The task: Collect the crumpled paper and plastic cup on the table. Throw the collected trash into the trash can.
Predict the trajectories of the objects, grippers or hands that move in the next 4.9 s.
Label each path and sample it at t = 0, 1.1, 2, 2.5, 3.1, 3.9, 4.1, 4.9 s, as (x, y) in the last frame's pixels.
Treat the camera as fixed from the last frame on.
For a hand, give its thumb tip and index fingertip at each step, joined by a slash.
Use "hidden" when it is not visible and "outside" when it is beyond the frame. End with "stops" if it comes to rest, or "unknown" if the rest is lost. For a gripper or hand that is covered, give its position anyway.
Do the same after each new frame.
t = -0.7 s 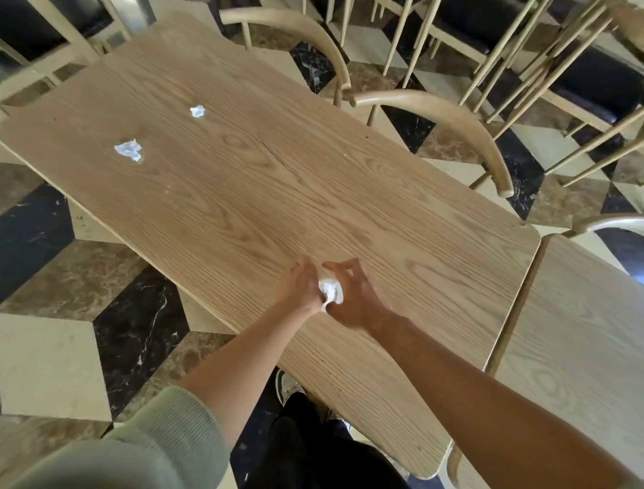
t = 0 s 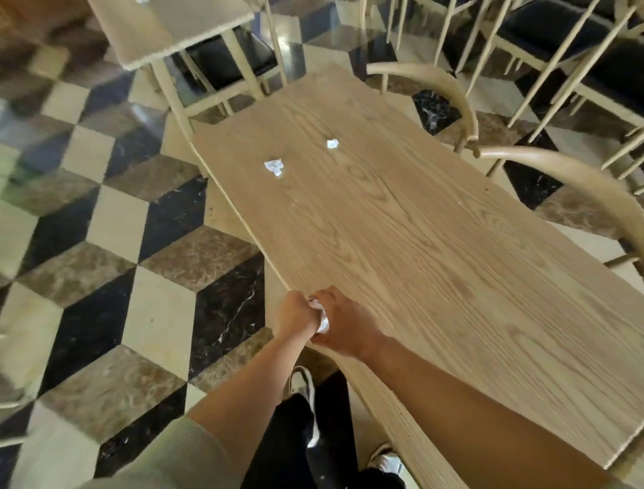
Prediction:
clear plastic cup stuffed with paper: (317, 317) (234, 142) (172, 117) (53, 56) outside outside outside hidden
larger crumpled white paper: (274, 166) (278, 153) hidden hidden hidden hidden hidden hidden
left hand: (311, 306)/(306, 310) (247, 146)/(243, 141) (181, 119)/(180, 108) (66, 59)/(61, 47) outside outside outside outside
right hand: (306, 334)/(310, 299) (290, 154)/(289, 156) (176, 116)/(177, 118) (68, 59)/(69, 54) outside outside outside outside

